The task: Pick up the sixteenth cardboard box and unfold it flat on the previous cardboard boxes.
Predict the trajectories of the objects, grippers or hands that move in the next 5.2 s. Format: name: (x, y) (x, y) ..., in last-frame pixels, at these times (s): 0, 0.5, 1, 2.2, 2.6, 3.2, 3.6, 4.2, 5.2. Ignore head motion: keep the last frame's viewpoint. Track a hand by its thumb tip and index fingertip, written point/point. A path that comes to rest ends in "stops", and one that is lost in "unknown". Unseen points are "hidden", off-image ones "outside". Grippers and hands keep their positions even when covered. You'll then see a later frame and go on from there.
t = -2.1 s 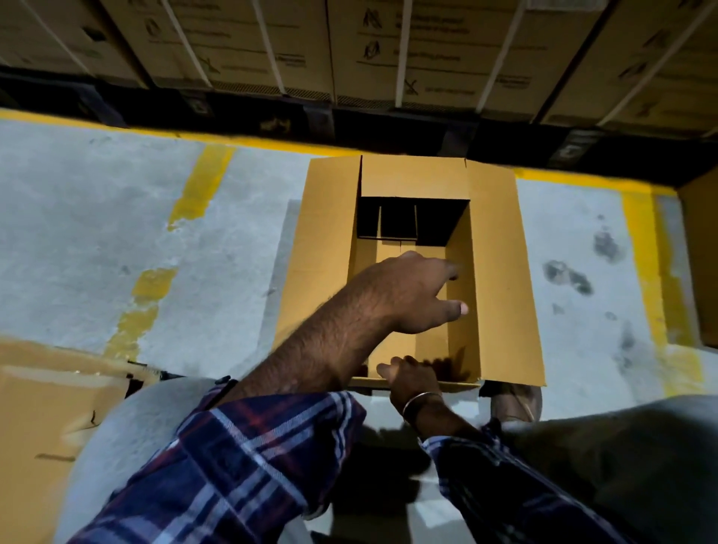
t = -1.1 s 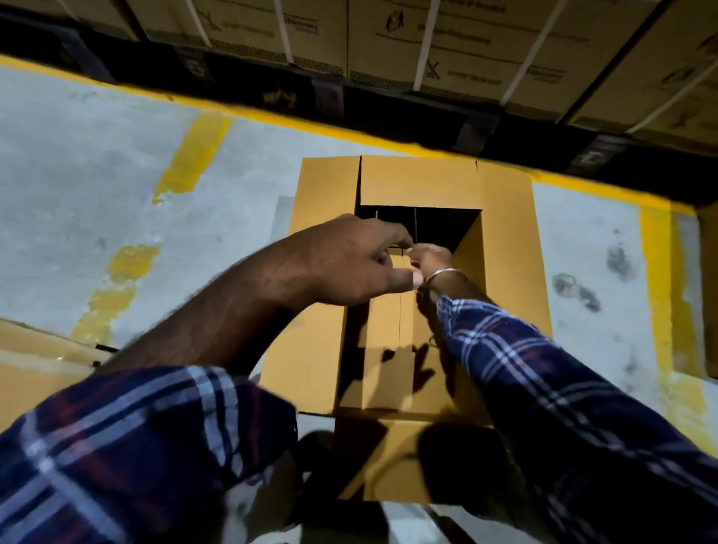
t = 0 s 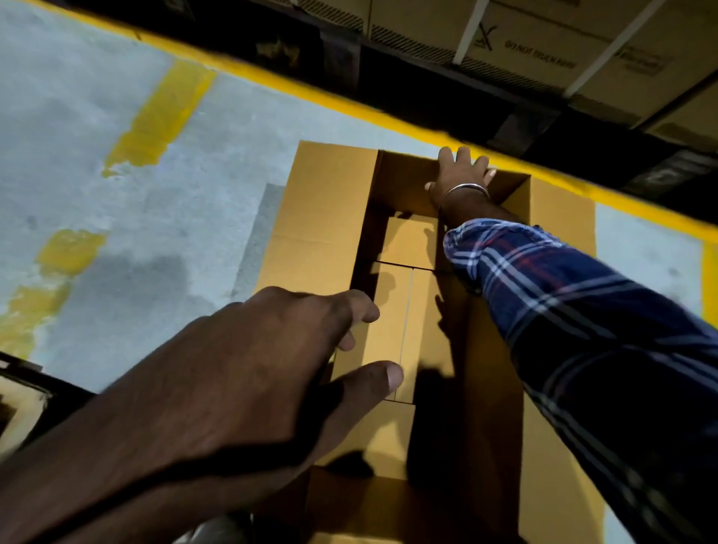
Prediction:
brown Crompton cardboard box: (421, 331) (419, 434) outside hidden hidden outside hidden hidden (498, 408)
right hand: (431, 188)/(445, 159) (375, 321)/(385, 298) (315, 519)/(315, 501) (551, 464)/(494, 405) (508, 474)/(468, 443) (483, 455)/(444, 463) (517, 430)/(515, 402) outside/(507, 507) outside/(478, 453)

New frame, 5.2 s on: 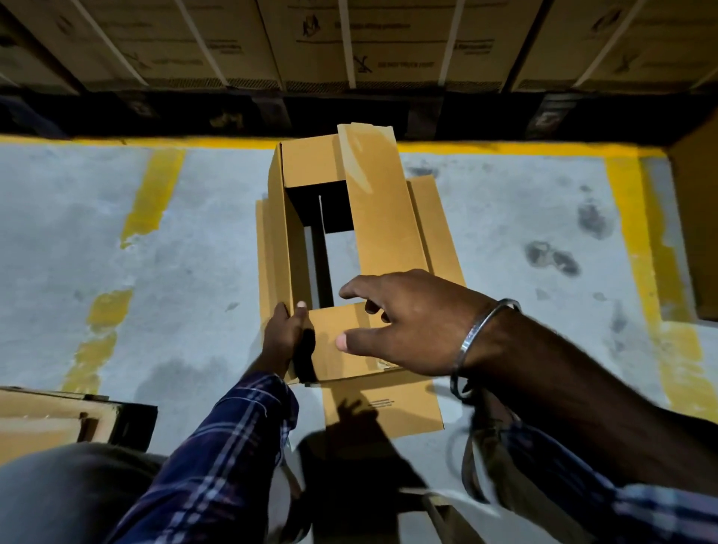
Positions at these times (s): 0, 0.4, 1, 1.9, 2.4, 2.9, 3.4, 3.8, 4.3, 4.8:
brown Crompton cardboard box: (348, 264) (348, 262) (348, 266) (364, 253) (354, 260) (350, 257) (357, 270) (359, 269) (360, 278) (358, 290)
left hand: (302, 300)/(298, 317) (288, 302)/(295, 320) (365, 302)/(359, 302) (406, 340)/(392, 282) (398, 368)/(377, 297) (382, 347)/(357, 284) (378, 406)/(358, 357) (340, 388)/(337, 364) (344, 396)/(341, 382) (308, 287)/(311, 254)
right hand: (332, 334)/(336, 283) (333, 338)/(335, 287) (361, 304)/(366, 268) (437, 261)/(471, 233) (432, 263)/(436, 264) (417, 238)/(430, 236) (393, 383)/(397, 345) (404, 372)/(396, 354) (405, 386)/(392, 372) (348, 304)/(357, 304)

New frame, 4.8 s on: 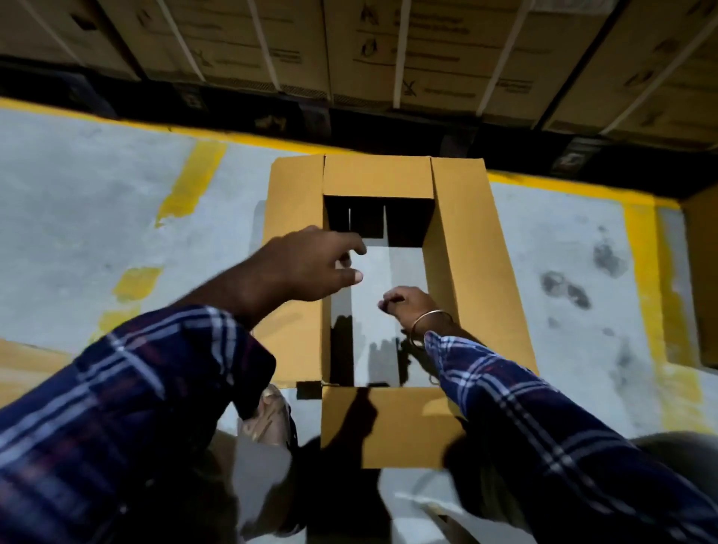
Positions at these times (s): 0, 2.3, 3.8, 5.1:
brown Crompton cardboard box: (387, 292) (394, 265) (390, 223) (480, 237)
left hand: (361, 277)/(363, 249) (286, 217)/(277, 204) (331, 264)/(328, 248) (284, 244)/(305, 236)
right hand: (377, 304)/(384, 305) (346, 344)/(349, 341) (544, 327)/(558, 290) (641, 301)/(626, 278)

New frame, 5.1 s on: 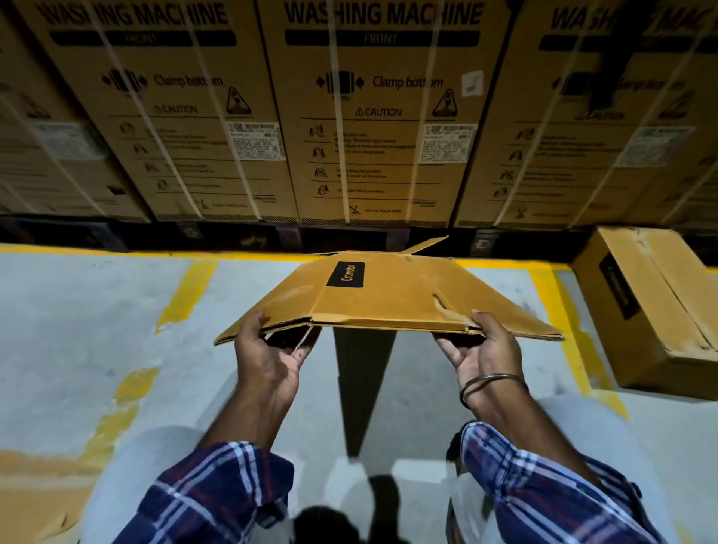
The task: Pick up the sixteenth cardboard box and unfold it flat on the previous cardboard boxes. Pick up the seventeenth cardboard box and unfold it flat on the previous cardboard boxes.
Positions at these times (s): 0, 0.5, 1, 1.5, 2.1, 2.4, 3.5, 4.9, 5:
brown Crompton cardboard box: (381, 294) (328, 292) outside outside outside outside outside hidden hidden
left hand: (274, 309)/(285, 306) (258, 328)/(248, 316) outside outside outside outside outside (580, 317)/(582, 329) (591, 332)/(591, 342)
right hand: (465, 315)/(465, 307) (399, 329)/(405, 307) (84, 425)/(84, 417) outside outside outside outside (641, 350)/(636, 353) (659, 371)/(660, 371)

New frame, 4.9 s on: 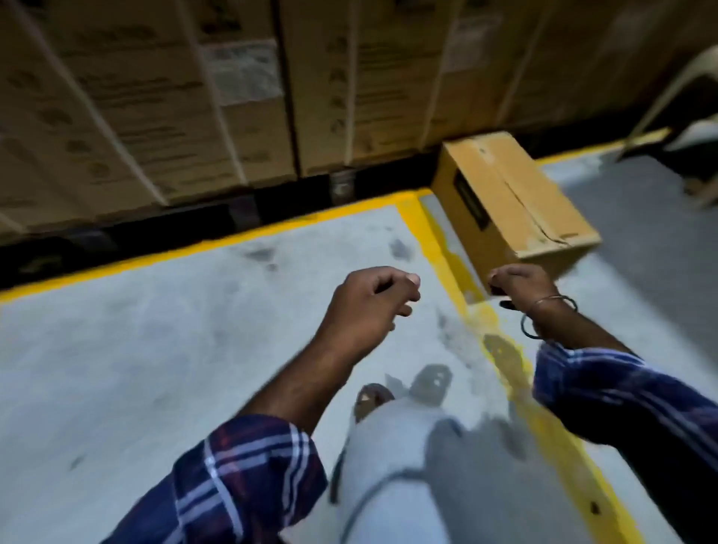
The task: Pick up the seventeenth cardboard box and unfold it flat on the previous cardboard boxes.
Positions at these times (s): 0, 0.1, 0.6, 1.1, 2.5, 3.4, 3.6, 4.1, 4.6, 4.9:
brown Crompton cardboard box: (510, 207) (510, 207) (517, 209) (513, 209) (473, 241) (71, 383) (80, 391) (92, 387) (96, 392) (101, 391)
left hand: (411, 281)/(418, 293) (434, 286)/(438, 296) (436, 306)/(441, 308) (447, 310)/(452, 312) (440, 286)/(427, 290) (104, 453)/(79, 476) (136, 482)/(112, 498) (165, 496)/(127, 448) (171, 499)/(138, 454) (164, 500)/(131, 464)
right hand: (491, 279)/(487, 284) (512, 289)/(512, 290) (500, 268)/(522, 249) (506, 263)/(506, 250) (492, 298)/(516, 301) (173, 416)/(223, 351) (201, 454)/(237, 381) (196, 478)/(198, 444) (190, 456)/(194, 435) (184, 447)/(192, 434)

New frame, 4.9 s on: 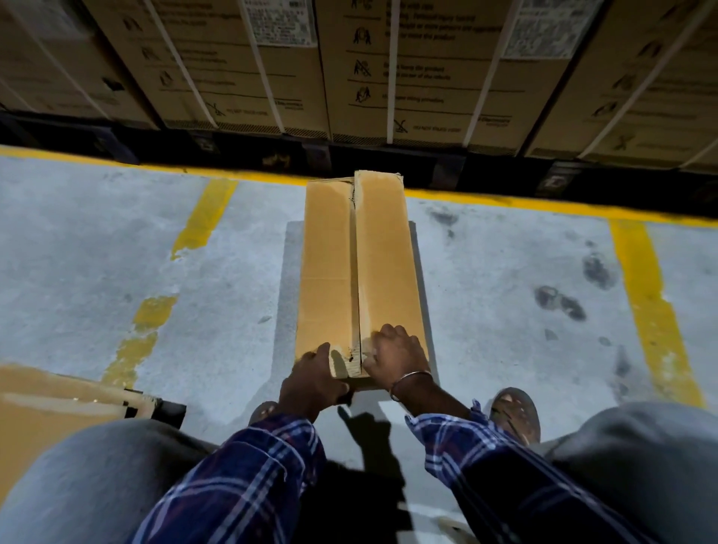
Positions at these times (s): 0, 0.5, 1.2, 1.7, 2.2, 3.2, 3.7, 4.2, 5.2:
brown Crompton cardboard box: (359, 280) (375, 281) (361, 278) (374, 279) (363, 279) (359, 279) (358, 279) (365, 279) (360, 286)
left hand: (346, 387)/(326, 346) (369, 374)/(334, 340) (408, 338)/(407, 321) (378, 356)/(364, 340) (377, 352)/(342, 314) (321, 336)/(299, 342) (337, 333)/(307, 299) (360, 336)/(335, 325) (353, 295)/(340, 317)
right hand: (371, 355)/(375, 348) (511, 362)/(518, 354) (394, 322)/(389, 308) (419, 353)/(442, 345) (421, 343)/(421, 342) (425, 340)/(421, 338) (428, 338)/(428, 343) (418, 329)/(408, 325) (401, 332)/(391, 307)

